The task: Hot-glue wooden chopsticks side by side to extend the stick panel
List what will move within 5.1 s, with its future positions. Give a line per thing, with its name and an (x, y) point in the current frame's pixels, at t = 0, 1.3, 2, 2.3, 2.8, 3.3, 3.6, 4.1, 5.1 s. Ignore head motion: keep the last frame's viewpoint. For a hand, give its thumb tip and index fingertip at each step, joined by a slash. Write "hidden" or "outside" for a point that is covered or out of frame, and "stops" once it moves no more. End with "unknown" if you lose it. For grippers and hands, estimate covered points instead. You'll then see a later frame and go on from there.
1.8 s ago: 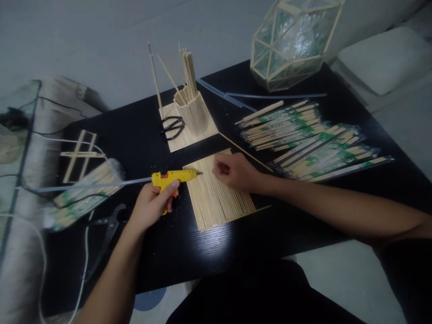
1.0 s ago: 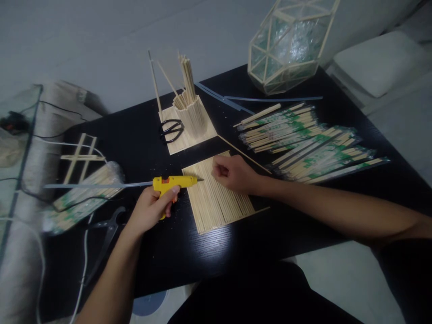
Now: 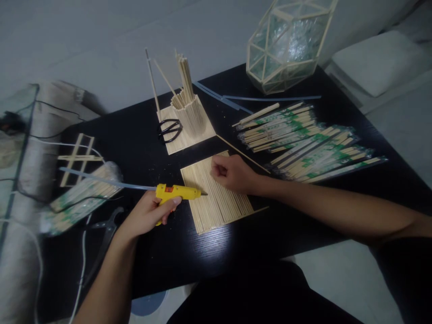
yellow hot glue gun: (177, 193) (185, 210) (185, 215) (186, 215) (182, 203) (176, 190) (173, 185) (172, 182) (175, 188)
left hand: (181, 199)/(170, 216) (186, 218)/(173, 230) (187, 224)/(180, 229) (187, 226)/(182, 231) (184, 211)/(181, 219) (179, 196)/(171, 212) (178, 190)/(168, 210) (179, 187)/(169, 209) (180, 192)/(165, 220)

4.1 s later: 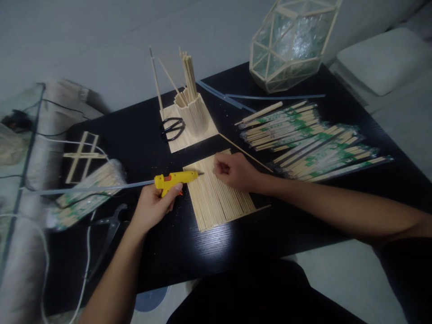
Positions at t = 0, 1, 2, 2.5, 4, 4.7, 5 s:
left hand: (181, 185)/(171, 206) (182, 189)/(168, 217) (180, 180)/(172, 208) (183, 185)/(172, 214) (180, 182)/(171, 210) stops

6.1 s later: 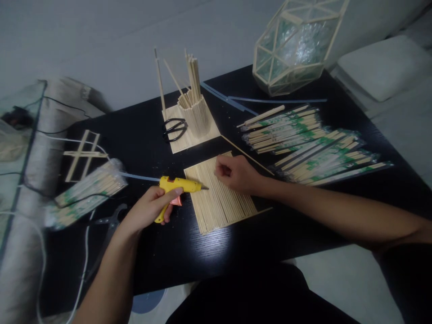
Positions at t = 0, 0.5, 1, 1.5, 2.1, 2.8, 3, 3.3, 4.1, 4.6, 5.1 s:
yellow hot glue gun: (179, 186) (177, 182) (177, 181) (177, 182) (179, 185) (181, 189) (182, 191) (183, 193) (187, 201) (189, 205) (192, 211)
left hand: (184, 188)/(169, 216) (183, 185)/(172, 212) (182, 185)/(182, 200) (182, 186)/(179, 203) (184, 188)/(179, 205) (187, 194)/(178, 211) (187, 196)/(177, 212) (187, 198)/(175, 216) (190, 207)/(177, 221) (191, 213)/(179, 225) (194, 219)/(183, 229)

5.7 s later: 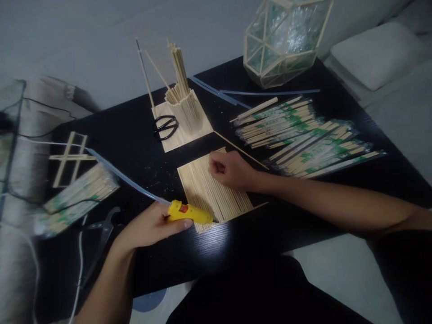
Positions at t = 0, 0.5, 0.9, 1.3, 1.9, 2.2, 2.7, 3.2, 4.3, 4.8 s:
yellow hot glue gun: (188, 213) (184, 205) (176, 193) (172, 184) (169, 179) (170, 178) (173, 188) (174, 187) (168, 180) (171, 179)
left hand: (190, 223)/(190, 226) (186, 215)/(183, 222) (181, 201)/(173, 212) (177, 190)/(170, 206) (175, 185)/(167, 207) (175, 180)/(170, 212) (179, 190)/(166, 215) (179, 189)/(168, 213) (175, 184)/(175, 203) (177, 184)/(173, 206)

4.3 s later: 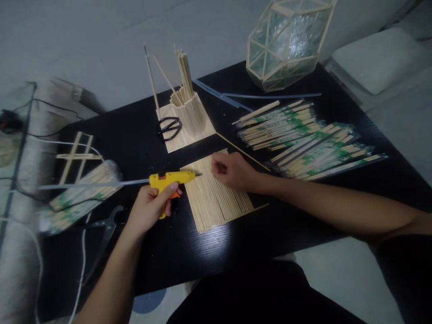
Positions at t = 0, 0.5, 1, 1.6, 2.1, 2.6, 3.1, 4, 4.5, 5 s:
yellow hot glue gun: (171, 180) (174, 179) (174, 179) (176, 183) (178, 187) (180, 191) (184, 196) (188, 204) (191, 209) (192, 210)
left hand: (178, 184)/(177, 203) (180, 183)/(175, 206) (180, 184)/(177, 202) (181, 187)/(176, 205) (182, 191)/(176, 210) (186, 196)/(175, 214) (187, 201)/(170, 224) (190, 212)/(178, 226) (193, 218)/(181, 230) (194, 220)/(189, 227)

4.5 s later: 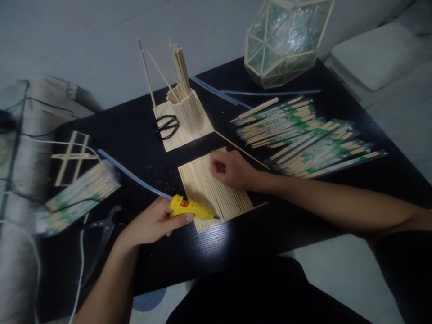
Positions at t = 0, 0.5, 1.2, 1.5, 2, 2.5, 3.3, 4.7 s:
yellow hot glue gun: (190, 209) (190, 210) (178, 190) (174, 182) (169, 178) (173, 178) (176, 179) (169, 178)
left hand: (192, 218)/(180, 230) (193, 219)/(188, 227) (183, 197)/(175, 212) (181, 188)/(172, 208) (176, 182)/(170, 209) (179, 181)/(172, 209) (181, 182)/(175, 209) (175, 184)/(168, 209)
right hand: (216, 169)/(218, 171) (216, 169)/(218, 171) (215, 168)/(218, 170) (215, 168)/(219, 169) (215, 168)/(219, 170) (215, 168)/(219, 170) (215, 169)/(218, 171) (209, 168)/(210, 168)

